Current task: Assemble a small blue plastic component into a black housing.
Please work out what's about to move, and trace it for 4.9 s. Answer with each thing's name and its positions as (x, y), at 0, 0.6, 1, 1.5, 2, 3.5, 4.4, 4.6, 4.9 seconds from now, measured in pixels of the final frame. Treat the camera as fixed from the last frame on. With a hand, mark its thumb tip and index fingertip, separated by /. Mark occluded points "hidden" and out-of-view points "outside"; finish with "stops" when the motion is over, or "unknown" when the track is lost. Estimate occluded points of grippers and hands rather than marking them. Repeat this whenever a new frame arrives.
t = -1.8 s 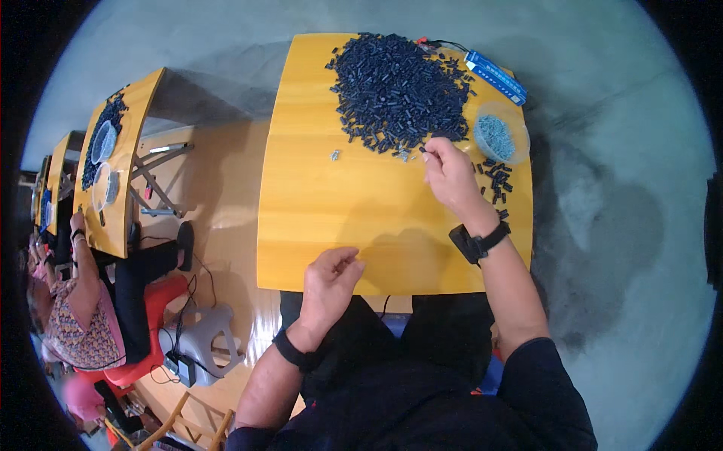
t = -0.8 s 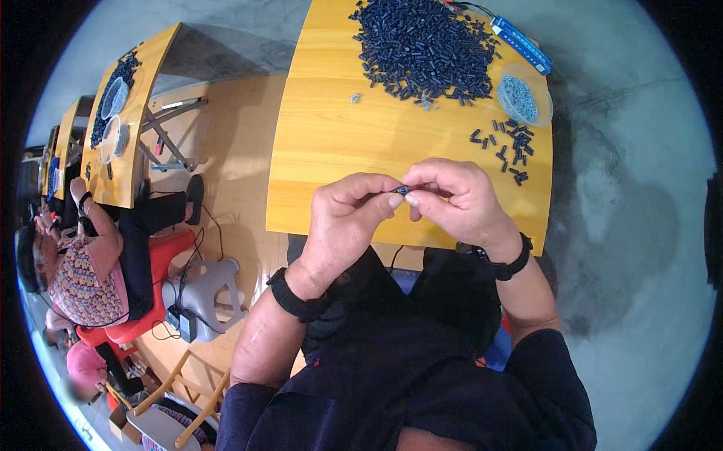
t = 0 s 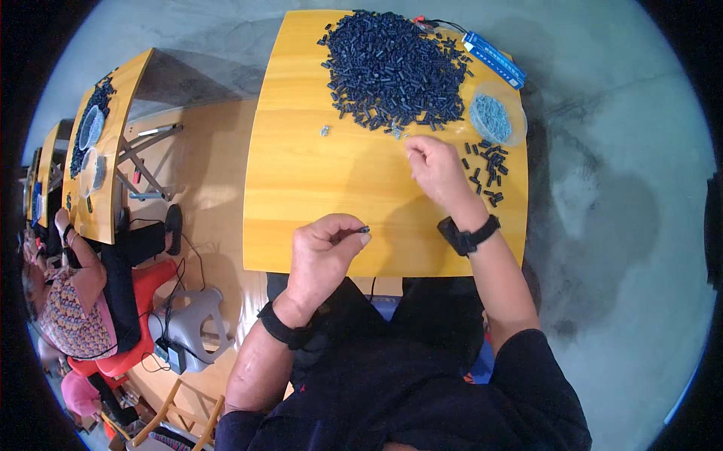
black plastic housing: (363, 230) (362, 227) (355, 216) (359, 207) (363, 213) (366, 216) (371, 225) (374, 228) (375, 231)
small light blue component: hidden hidden (400, 151) (374, 218) (373, 225) (380, 207) (376, 227) (378, 228) (378, 233)
left hand: (364, 237)/(362, 229) (364, 232)/(363, 226) (354, 222)/(355, 216) (359, 212)/(361, 208) (367, 219)/(365, 214) (366, 225)/(363, 214) (371, 235)/(370, 226) (376, 238)/(375, 229) (375, 240)/(376, 231)
right hand: (410, 153)/(409, 152) (410, 137)/(410, 134) (403, 155)/(403, 155) (385, 221)/(381, 205) (384, 230)/(380, 221) (388, 210)/(386, 210) (389, 232)/(387, 225) (393, 233)/(389, 227) (394, 238)/(391, 232)

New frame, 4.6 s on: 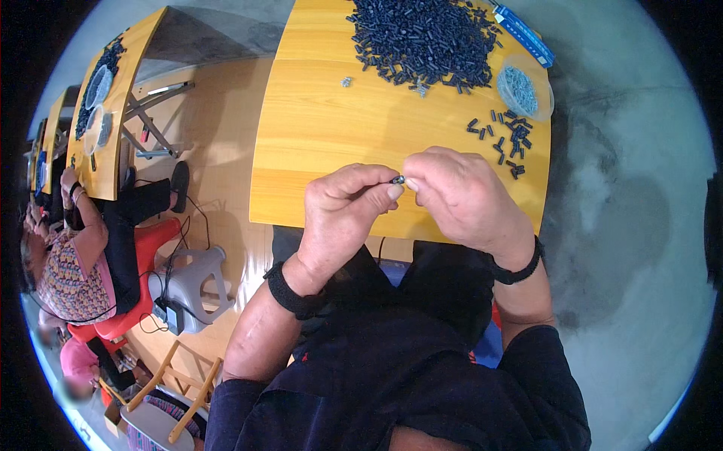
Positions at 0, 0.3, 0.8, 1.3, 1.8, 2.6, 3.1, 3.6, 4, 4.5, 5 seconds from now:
black plastic housing: (396, 180) (396, 184) (396, 180) (390, 193) (381, 186) (387, 183) (381, 180) (390, 192) stops
small light blue component: (402, 179) (402, 184) (400, 180) hidden hidden (392, 182) (386, 178) (396, 190) (400, 194) hidden hidden
black plastic mating piece: hidden hidden hidden hidden hidden hidden hidden (416, 173) (416, 194) (410, 193) (406, 190)
left hand: (397, 192)/(397, 182) (395, 193)/(398, 185) (393, 188)/(399, 178) (392, 202)/(396, 187) (383, 194)/(387, 183) (389, 193)/(391, 178) (383, 190)/(384, 173) (394, 205)/(395, 189) (393, 208)/(398, 190) unknown
right hand: (418, 186)/(415, 178) (418, 191)/(416, 184) (411, 183)/(404, 173) (405, 199)/(400, 184) (410, 187)/(397, 175) (413, 90)/(415, 89) (435, 80)/(432, 84) (434, 168)/(421, 167) (431, 190)/(419, 190) (427, 190)/(415, 190) (419, 186)/(408, 187)

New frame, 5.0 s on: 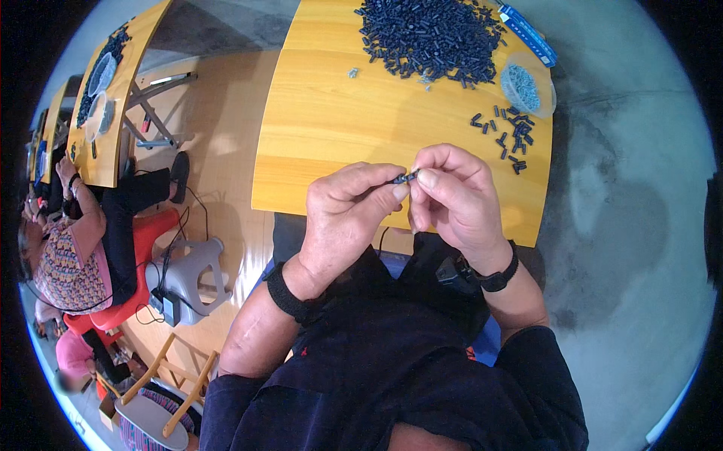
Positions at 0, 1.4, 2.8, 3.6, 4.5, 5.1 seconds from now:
black plastic housing: (399, 179) (401, 183) (404, 198) (404, 196) (403, 199) (409, 202)
black plastic mating piece: (412, 176) (409, 182) (413, 196) (415, 193) (410, 198) (417, 201)
left hand: (402, 192)/(401, 176) (399, 190)/(404, 180) (405, 210)/(406, 198) (407, 208)/(410, 192) (407, 211)/(407, 197) (414, 213)/(414, 200)
right hand: (425, 172)/(414, 173) (422, 176)/(414, 172) (427, 191)/(417, 188) (428, 188)/(419, 184) (418, 188)/(390, 197) (420, 197)/(387, 217)

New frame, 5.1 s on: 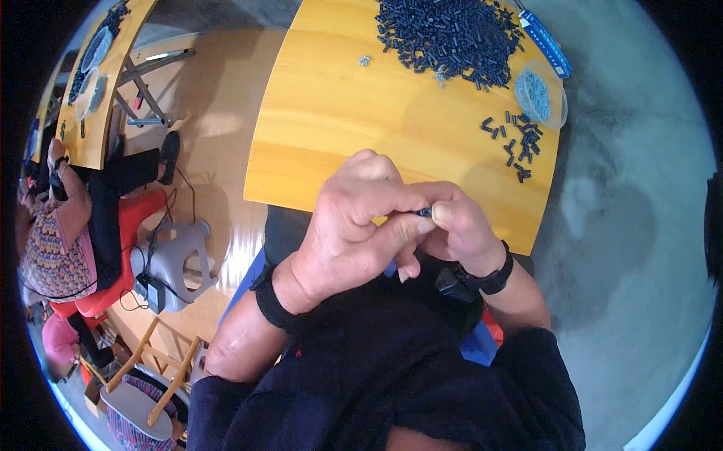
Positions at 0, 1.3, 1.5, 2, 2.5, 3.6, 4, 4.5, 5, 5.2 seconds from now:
black plastic housing: (420, 212) (420, 229) (422, 228) (425, 238) (429, 250) (426, 275) (407, 258) (431, 271) (423, 255) (420, 249)
black plastic mating piece: (428, 212) (426, 229) (427, 228) (434, 237) (441, 247) (437, 277) (414, 259) (445, 270) (433, 252) (428, 246)
left hand: (424, 224)/(427, 212) (425, 240)/(434, 229) (423, 239)/(429, 231) (415, 234)/(421, 229) (428, 259)/(441, 240) (432, 284)/(445, 271) (426, 278)/(425, 265) (433, 282)/(449, 256) (411, 263)/(429, 253) (416, 254)/(431, 240)
right hand: (432, 208)/(393, 225) (437, 225)/(396, 247) (438, 223)/(404, 250) (421, 220)/(378, 240) (463, 236)/(414, 269) (449, 287)/(404, 295) (406, 257)/(393, 276) (476, 269)/(398, 292) (414, 249)/(359, 252) (440, 236)/(387, 272)

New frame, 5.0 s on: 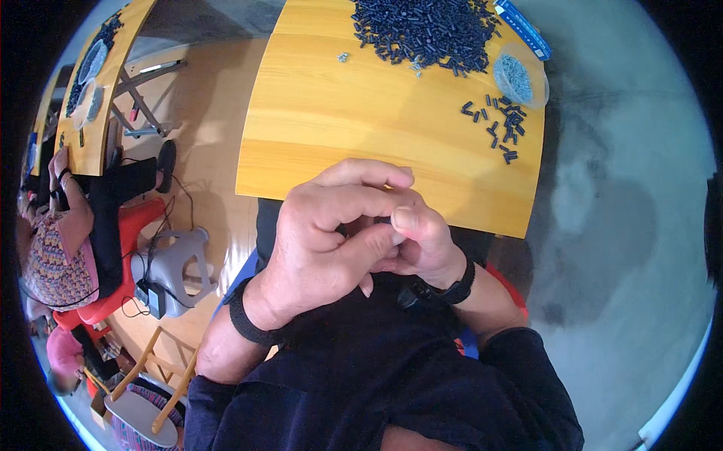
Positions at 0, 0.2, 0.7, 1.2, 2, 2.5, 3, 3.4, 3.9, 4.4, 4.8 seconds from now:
black plastic housing: (400, 220) (397, 214) (379, 207) (376, 203) (371, 212) (370, 201) (385, 177) hidden hidden hidden hidden
black plastic mating piece: (410, 217) (406, 210) (391, 202) (387, 198) (382, 211) (379, 198) (393, 175) hidden hidden hidden hidden
left hand: (388, 231)/(404, 218) (394, 223)/(405, 205) (390, 212)/(388, 199) (387, 212)/(387, 194) (387, 208)/(389, 198) (379, 199)/(384, 188) (378, 195)/(372, 166) (370, 196)/(364, 177) (366, 195)/(361, 180) stops
right hand: (389, 214)/(337, 223) (413, 200)/(365, 241) (400, 173)/(371, 230) (405, 166)/(366, 219) (405, 175)/(365, 215) (398, 182)/(389, 191) (409, 165)/(401, 176) (464, 125)/(467, 128) (441, 95)/(448, 99) (418, 80)/(424, 82) (420, 86)/(424, 86)

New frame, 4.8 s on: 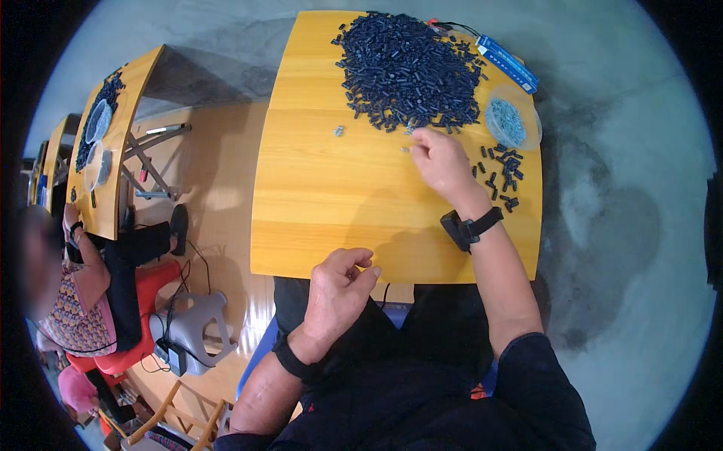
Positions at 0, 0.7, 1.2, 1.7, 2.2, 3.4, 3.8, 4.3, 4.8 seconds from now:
black plastic housing: hidden hidden hidden hidden hidden (346, 239) (342, 242) (355, 259) (368, 275)
left hand: (374, 271)/(368, 256) (374, 273)/(369, 261) (371, 272)/(365, 258) (371, 273)/(365, 261) (371, 273)/(365, 263) (351, 247)/(355, 232) (346, 249)/(350, 235) (356, 258)/(359, 261) (368, 282)/(367, 280)
right hand: (417, 148)/(421, 147) (402, 149)/(406, 152) (394, 139)/(397, 142) (422, 128)/(418, 125) (406, 123)/(406, 120) (352, 249)/(359, 244) (353, 248)/(356, 243) (370, 260)/(366, 259) (397, 201)/(393, 198)

